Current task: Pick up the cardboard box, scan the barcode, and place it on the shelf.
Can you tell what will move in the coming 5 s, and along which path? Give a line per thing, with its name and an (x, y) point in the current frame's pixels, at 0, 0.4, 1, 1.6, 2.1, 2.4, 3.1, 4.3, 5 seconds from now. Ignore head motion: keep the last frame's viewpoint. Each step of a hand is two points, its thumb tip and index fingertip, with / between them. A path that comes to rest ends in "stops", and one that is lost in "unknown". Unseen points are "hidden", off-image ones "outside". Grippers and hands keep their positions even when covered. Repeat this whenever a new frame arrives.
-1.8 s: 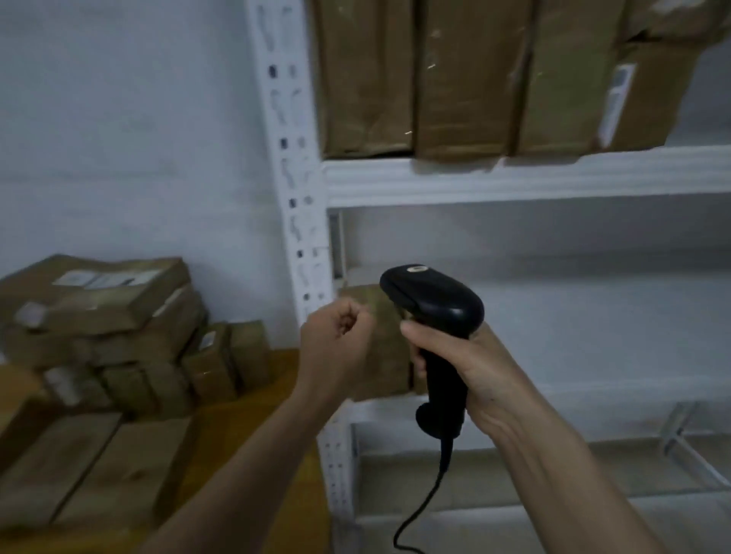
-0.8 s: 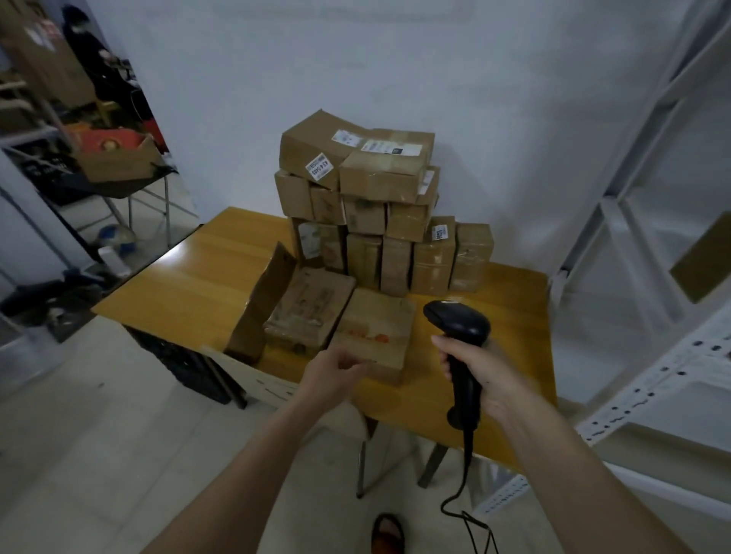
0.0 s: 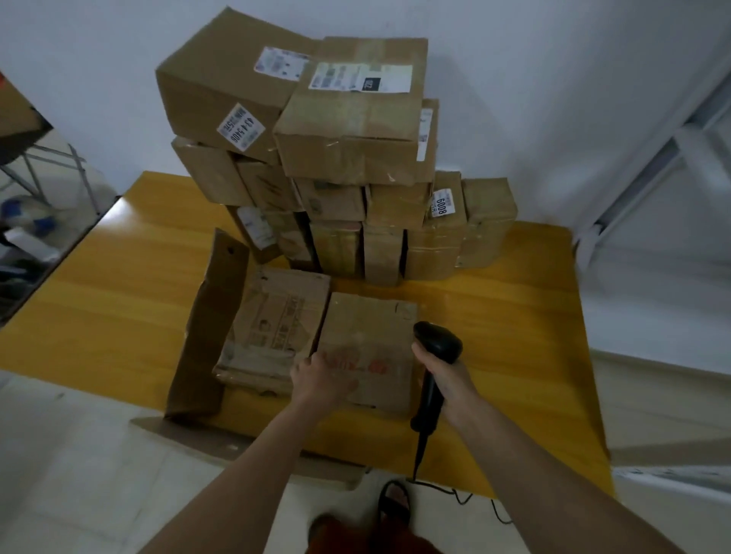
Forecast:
black barcode scanner: (434, 368) (457, 354) (437, 329) (410, 346) (442, 362) (440, 372) (445, 384) (459, 387) outside
flat cardboard box with handwritten 220 label: (368, 350) (395, 345) (386, 328) (355, 319) (369, 333) (372, 336) (389, 318) (394, 302) outside
left hand: (355, 375)/(320, 354) (383, 365)/(343, 341) (409, 364)/(369, 327) (366, 358)/(329, 309) (341, 365)/(349, 341) (343, 350)/(344, 304) (362, 336)/(335, 285) (373, 282)/(357, 258) outside/(598, 435)
right hand: (408, 342)/(419, 348) (426, 330)/(437, 338) (406, 305)/(418, 310) (378, 318)/(389, 320) (414, 340)/(418, 345) (404, 361)/(417, 358) (413, 377)/(422, 372) (423, 368)/(428, 385) outside

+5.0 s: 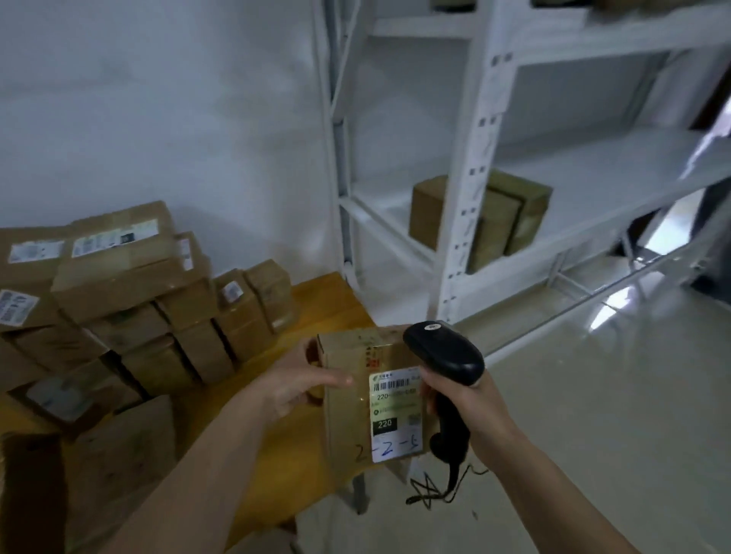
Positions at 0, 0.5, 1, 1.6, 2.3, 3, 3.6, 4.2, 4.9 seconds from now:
black barcode scanner: (448, 383) (681, 383) (722, 268) (658, 169) (609, 173) (620, 186) (637, 203) (408, 322) (220, 425)
flat cardboard box with handwritten 220 label: (375, 397) (522, 331) (610, 217) (553, 179) (506, 183) (504, 188) (502, 175) stops
left hand: (358, 389)/(342, 345) (570, 344)/(509, 315) (679, 224)/(617, 217) (645, 170)/(590, 157) (598, 190)/(547, 172) (583, 222)/(550, 208) (548, 229)/(565, 215) (325, 345)/(336, 332) (150, 499)/(122, 502)
right hand: (417, 375)/(422, 383) (638, 362)/(637, 345) (691, 251)/(690, 235) (628, 176)/(614, 173) (575, 187)/(585, 181) (596, 183)/(603, 179) (609, 205)/(622, 204) (379, 334)/(390, 336) (187, 442)/(195, 440)

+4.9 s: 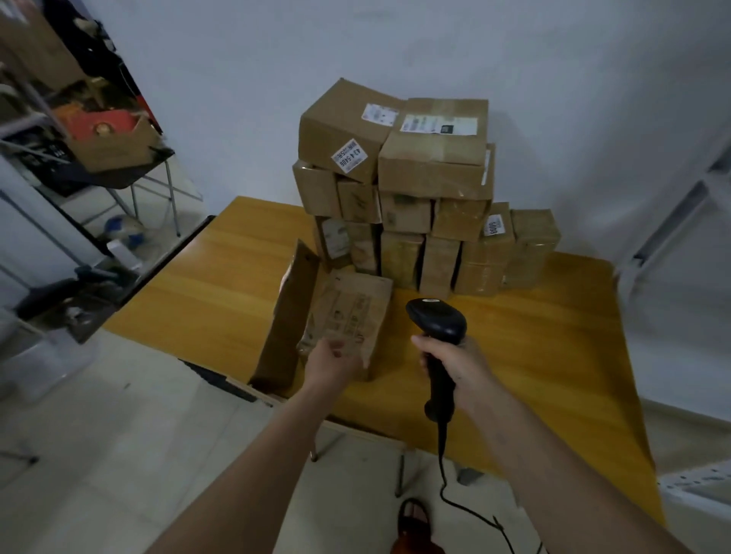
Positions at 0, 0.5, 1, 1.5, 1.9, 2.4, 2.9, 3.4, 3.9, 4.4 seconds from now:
black barcode scanner: (439, 348) (406, 333) (387, 333) (438, 327) (444, 328) (450, 335) (458, 332) (450, 329) (487, 382) (607, 462)
worn taped cardboard box with 070 label: (346, 316) (349, 327) (357, 332) (392, 301) (400, 327) (406, 345) (410, 352) (423, 310) (439, 314) (509, 364)
left hand: (361, 358)/(343, 343) (335, 344)/(304, 335) (334, 335)/(314, 338) (356, 321)/(339, 278) (383, 358)/(378, 307) (372, 326)/(362, 328) (378, 351)/(368, 339) (393, 331)/(393, 306) (412, 347)/(402, 311) (475, 392)/(465, 340)
right hand: (408, 341)/(414, 345) (378, 326)/(387, 325) (360, 320)/(373, 324) (414, 317)/(424, 314) (420, 315)/(434, 311) (427, 322)/(439, 320) (434, 320)/(441, 318) (426, 318)/(431, 328) (456, 365)/(463, 384) (561, 428)/(575, 418)

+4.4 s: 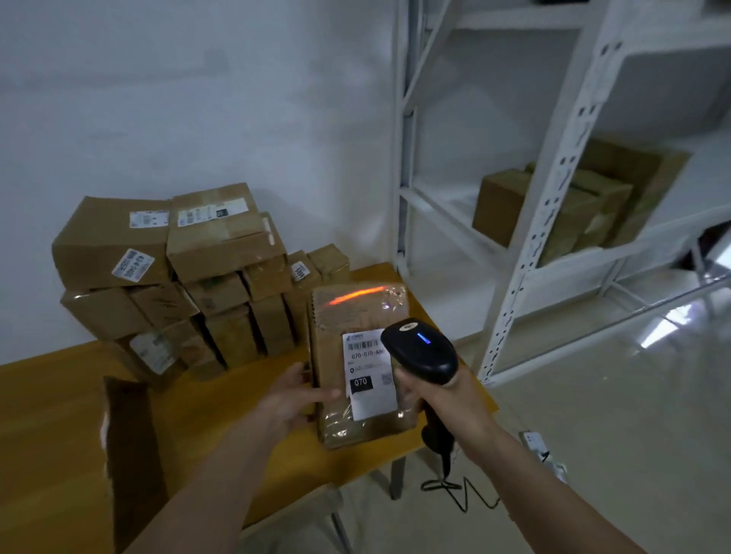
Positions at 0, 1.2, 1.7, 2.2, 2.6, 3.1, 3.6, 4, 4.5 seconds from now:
black barcode scanner: (427, 377) outside outside outside (704, 202) (716, 193) outside (696, 239) (468, 346)
worn taped cardboard box with 070 label: (361, 363) outside outside (707, 147) (670, 174) (670, 177) (695, 165) (695, 165) hidden
left hand: (345, 396)/(321, 365) outside outside outside (707, 152)/(685, 137) (711, 149)/(679, 143) (729, 131)/outside (633, 203)/(660, 219) (391, 368)/(399, 370)
right hand: (397, 375)/(402, 364) outside outside outside/(707, 177) (693, 185)/(667, 193) (701, 181)/(690, 184) outside (679, 247)/(679, 249) (445, 359)/(449, 359)

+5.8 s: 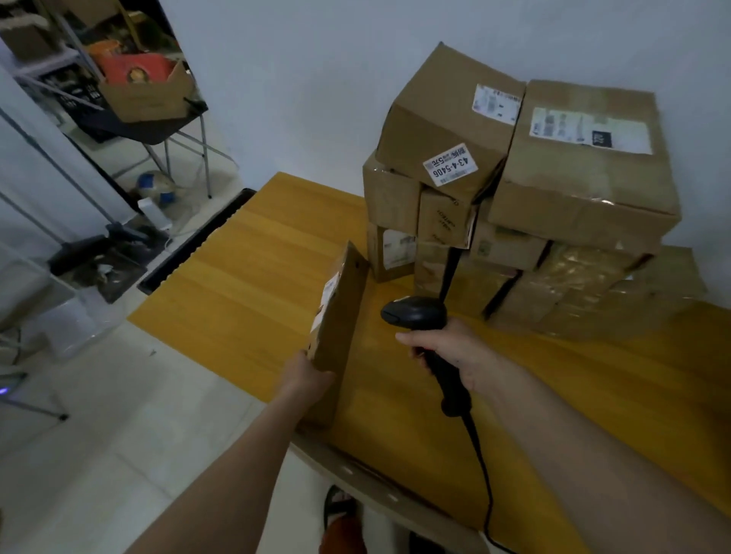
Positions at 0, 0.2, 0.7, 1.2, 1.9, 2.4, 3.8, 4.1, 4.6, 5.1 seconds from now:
black barcode scanner: (428, 340) (398, 334) (355, 345) (376, 337) (436, 378) outside hidden hidden hidden hidden
long narrow cardboard box with 150 label: (336, 331) (326, 328) (323, 318) (337, 323) (377, 389) (583, 506) hidden hidden hidden hidden
left hand: (331, 373)/(308, 357) (313, 347)/(314, 354) (340, 343)/(325, 358) (355, 354)/(360, 348) (397, 429)/(418, 405) outside/(540, 480) outside unknown
right hand: (395, 341)/(402, 337) (366, 335)/(375, 328) (326, 345)/(338, 338) (348, 338)/(360, 329) (398, 387)/(421, 358) outside unknown

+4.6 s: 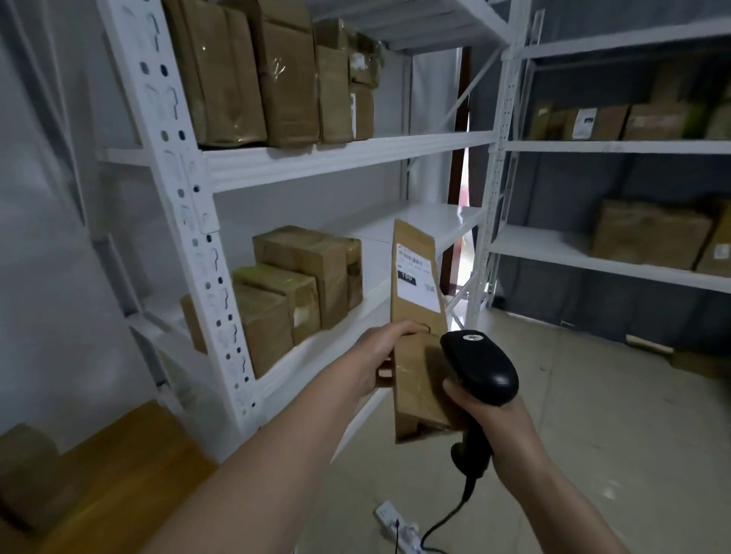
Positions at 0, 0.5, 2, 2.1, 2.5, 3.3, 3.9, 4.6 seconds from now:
black barcode scanner: (479, 392) (459, 310) (402, 255) (389, 263) (289, 363) outside outside outside
long narrow cardboard box with 150 label: (418, 331) (402, 267) (390, 260) (390, 261) (389, 269) hidden hidden hidden
left hand: (426, 325)/(419, 336) (419, 258)/(407, 276) (369, 301)/(372, 303) (363, 307)/(366, 308) (269, 388)/(272, 389) outside outside outside
right hand: (445, 389)/(455, 360) (427, 313)/(443, 290) (383, 261)/(391, 258) (372, 269)/(378, 263) (272, 383)/(278, 381) outside outside outside

